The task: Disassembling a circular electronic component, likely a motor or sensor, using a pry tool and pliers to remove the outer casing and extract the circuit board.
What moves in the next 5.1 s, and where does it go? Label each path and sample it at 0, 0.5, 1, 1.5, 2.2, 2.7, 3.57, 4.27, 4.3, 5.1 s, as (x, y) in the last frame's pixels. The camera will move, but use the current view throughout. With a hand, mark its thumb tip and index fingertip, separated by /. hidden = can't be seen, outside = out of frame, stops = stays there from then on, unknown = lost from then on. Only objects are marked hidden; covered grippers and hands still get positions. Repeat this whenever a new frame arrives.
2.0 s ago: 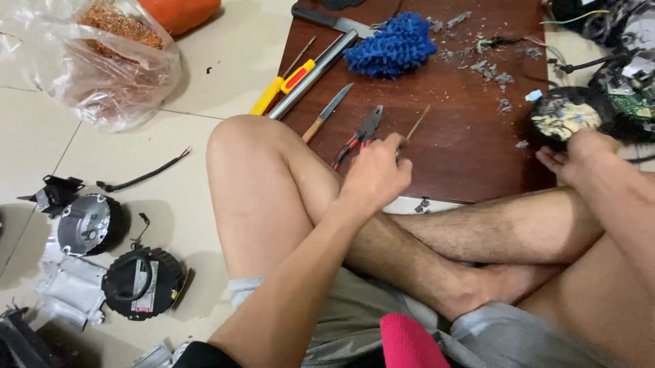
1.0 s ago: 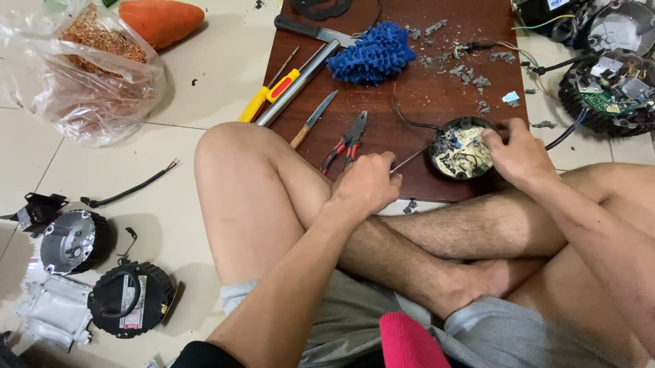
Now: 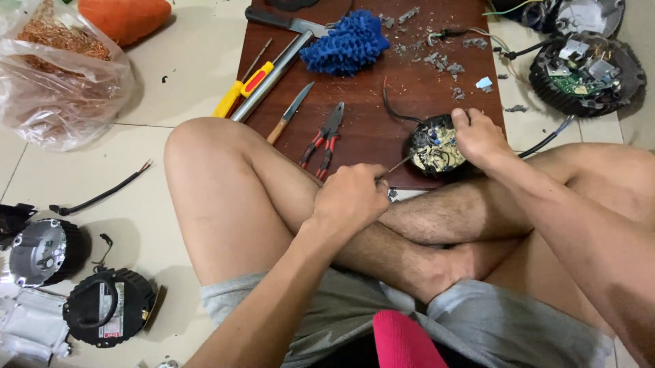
round black casing with cream-coated circuit board and cables: (440, 147) (439, 149) (437, 153) (435, 155) (446, 152) (439, 151) (437, 158) (433, 155) (433, 154) (431, 162)
blue-handled screwdriver: (387, 173) (392, 173) (401, 172) hidden hidden (387, 174) hidden hidden hidden hidden
left hand: (377, 186)/(387, 183) (383, 197)/(389, 184) (383, 199)/(388, 196) (400, 186)/(406, 195) (406, 154)/(409, 160) (373, 187)/(380, 189) (398, 172)/(399, 178) (388, 183)/(395, 177) (386, 185)/(393, 179) (385, 149)/(377, 146)
right hand: (456, 111)/(468, 112) (452, 116)/(451, 126) (453, 121)/(450, 134) (451, 123)/(450, 137) (456, 116)/(456, 123) (449, 120)/(452, 125) (435, 125)/(435, 133) (441, 122)/(445, 130) (442, 123)/(446, 131) (434, 135)/(431, 139)

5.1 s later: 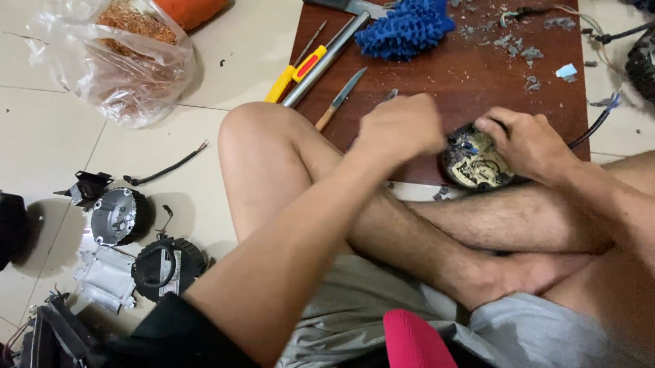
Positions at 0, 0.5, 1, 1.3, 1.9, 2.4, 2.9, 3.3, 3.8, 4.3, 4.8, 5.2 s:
round black casing with cream-coated circuit board and cables: (478, 156) (479, 149) (480, 148) (483, 150) (483, 149) (484, 140) (477, 148) (477, 153) (480, 151) (481, 150) (491, 149) (496, 147)
blue-handled screwdriver: hidden (428, 159) (437, 167) (436, 174) (434, 179) (428, 170) (433, 171) (437, 173) (432, 176) (436, 173) (440, 171) (443, 169)
left hand: (424, 142)/(416, 138) (420, 173)/(425, 164) (422, 193)/(419, 191) (421, 195)/(418, 190) (422, 204)/(426, 192) (411, 193)/(421, 183) (418, 182)/(418, 184) (423, 200)/(417, 199) (418, 201)/(419, 200) (429, 199)/(427, 190) (445, 175)/(437, 177) (425, 184)/(426, 175)
right hand: (483, 126)/(480, 130) (495, 114)/(501, 119) (498, 112)/(506, 112) (498, 115)/(508, 113) (485, 131)/(504, 108) (480, 140)/(504, 112) (471, 145)/(493, 119) (472, 149)/(501, 125) (475, 148)/(504, 126) (475, 148)/(506, 124) (484, 149)/(510, 127) (495, 147)/(518, 121)

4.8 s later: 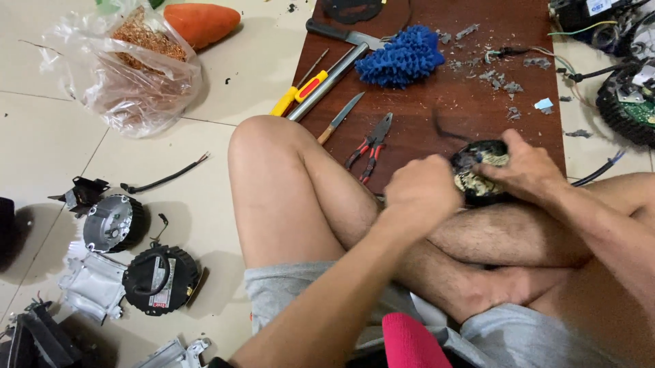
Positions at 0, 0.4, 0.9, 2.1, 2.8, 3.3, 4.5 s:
blue-handled screwdriver: (438, 186) (441, 184) (411, 166) (423, 172) (435, 166) hidden (456, 181)
left hand: (444, 188)/(436, 191) (425, 197)/(425, 190) (405, 165)/(391, 169) (415, 172)/(395, 179) (417, 156)/(407, 160) (427, 170)/(419, 176) (452, 182)/(440, 201)
right hand: (477, 170)/(500, 151) (487, 168)/(507, 147) (471, 169)/(487, 149) (496, 136)/(494, 143) (490, 138)/(482, 144) (492, 138)/(487, 146) (511, 134)/(504, 137)

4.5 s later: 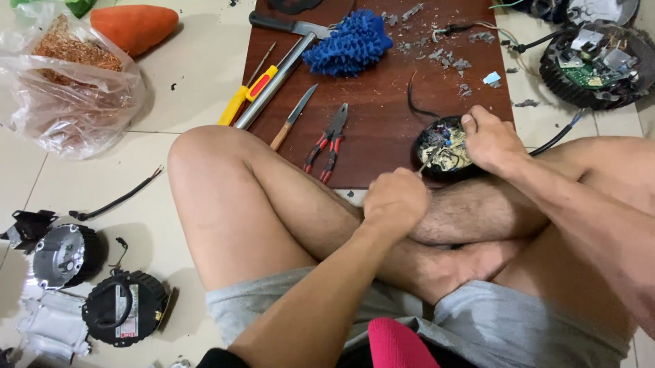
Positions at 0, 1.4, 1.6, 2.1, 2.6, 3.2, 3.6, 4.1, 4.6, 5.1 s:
round black casing with cream-coated circuit board and cables: (446, 148) (441, 156) (441, 159) (439, 155) (448, 152) (441, 147) (432, 151) (446, 146) (441, 149) (448, 141)
blue-handled screwdriver: (419, 172) hidden hidden (403, 172) (402, 162) (396, 166) (401, 176) (406, 188) (408, 168) (406, 183)
left hand: (414, 173)/(406, 193) (385, 155)/(383, 158) (387, 164)/(388, 165) (398, 177)/(387, 190) (389, 181)/(390, 173) (385, 172)/(374, 173) (392, 164)/(383, 164) (404, 197)/(409, 199) (397, 172)/(394, 174) (402, 203)/(405, 194)
right hand: (467, 119)/(462, 122) (440, 126)/(439, 133) (434, 126)/(435, 133) (451, 126)/(449, 133) (452, 119)/(448, 119) (442, 141)/(456, 123) (429, 145)/(426, 119) (447, 136)/(455, 112) (437, 138)/(444, 117) (450, 134)/(466, 117)

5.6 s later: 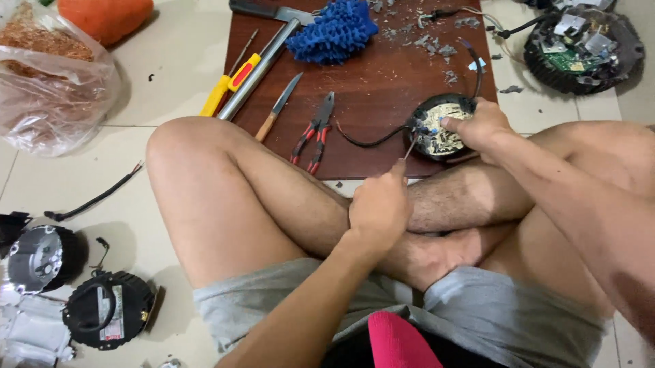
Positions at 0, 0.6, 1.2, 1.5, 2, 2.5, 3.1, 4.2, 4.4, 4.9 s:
round black casing with cream-coated circuit board and cables: (443, 127) (441, 123) (448, 110) (453, 110) (466, 93) (472, 94) (475, 104) (464, 117) (462, 115) (456, 123)
blue-handled screwdriver: (404, 159) (406, 156) (378, 139) (341, 115) (384, 106) stops
red and black pliers: (316, 129) (316, 129) (316, 129) (316, 129) (328, 120) (387, 111) (406, 119) (405, 133) (407, 132) (412, 142)
left hand: (402, 182)/(403, 165) (397, 165)/(401, 160) (376, 161)/(381, 148) (342, 147)/(336, 131) (328, 138)/(300, 127) (375, 131)/(369, 119) (401, 153)/(391, 136) (400, 158)/(393, 139) (418, 154)/(410, 151) (413, 163)/(407, 161)
right hand: (438, 122)/(463, 110) (461, 84)/(475, 98) (487, 78)/(482, 90) (487, 77)/(481, 93) (515, 66)/(476, 90) (526, 69)/(478, 77) (541, 63)/(468, 72) (518, 68)/(458, 84) (515, 68)/(458, 86) (490, 74)/(449, 92)

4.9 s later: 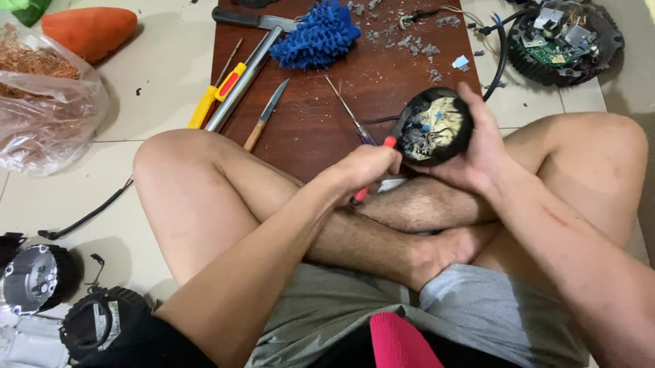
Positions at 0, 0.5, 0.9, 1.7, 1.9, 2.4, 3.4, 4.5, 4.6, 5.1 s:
round black casing with cream-coated circuit board and cables: (434, 127) (436, 126) (441, 119) (430, 118) (430, 126) (409, 127) (431, 139) (411, 112) (414, 113) (427, 130)
red and black pliers: (387, 148) (380, 161) (379, 159) (379, 161) (377, 164) (378, 146) (377, 137) (372, 110) (375, 121) (384, 142)
left hand: (395, 168)/(390, 166) (390, 152)/(397, 156) (375, 145)/(391, 146) (395, 156)/(397, 159) (396, 178)/(390, 182) (365, 160)/(360, 141) (368, 150)/(367, 134) (372, 121)/(375, 120) (384, 144)/(387, 143) (399, 136)/(390, 159)
right hand: (460, 78)/(425, 97) (471, 76)/(426, 98) (476, 79)/(426, 94) (462, 71)/(419, 92) (457, 79)/(420, 101) (444, 59)/(427, 80) (430, 86)/(430, 121) (417, 69)/(400, 86) (414, 84)/(414, 91) (401, 106)/(432, 103)

